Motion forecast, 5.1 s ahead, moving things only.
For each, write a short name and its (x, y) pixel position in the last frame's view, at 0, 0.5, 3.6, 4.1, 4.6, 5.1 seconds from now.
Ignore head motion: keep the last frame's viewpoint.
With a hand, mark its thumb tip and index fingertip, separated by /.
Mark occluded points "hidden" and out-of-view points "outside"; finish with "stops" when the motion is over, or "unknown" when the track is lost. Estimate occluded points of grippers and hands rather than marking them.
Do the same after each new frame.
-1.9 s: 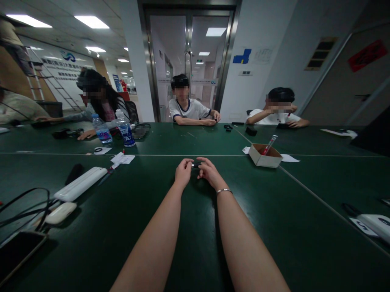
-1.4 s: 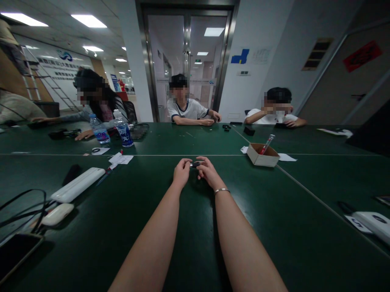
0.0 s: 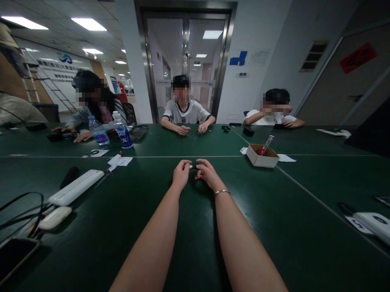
small black USB device with silver end: (194, 167) (194, 168) (200, 172) (195, 167) stops
right hand: (195, 166)/(197, 162) (196, 167)/(196, 163) (199, 178)/(197, 174) (192, 173)/(192, 169) stops

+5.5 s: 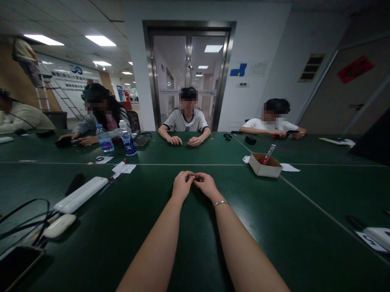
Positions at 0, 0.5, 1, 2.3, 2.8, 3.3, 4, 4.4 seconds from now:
left hand: (193, 177)/(195, 175) (191, 177)/(193, 174) (192, 177)/(193, 174) (189, 171)/(189, 184) (195, 175)/(194, 173) stops
right hand: (194, 182)/(192, 177) (198, 179)/(196, 174) (196, 178)/(197, 173) (197, 180)/(197, 173) (201, 172)/(200, 172) (199, 174)/(199, 173) stops

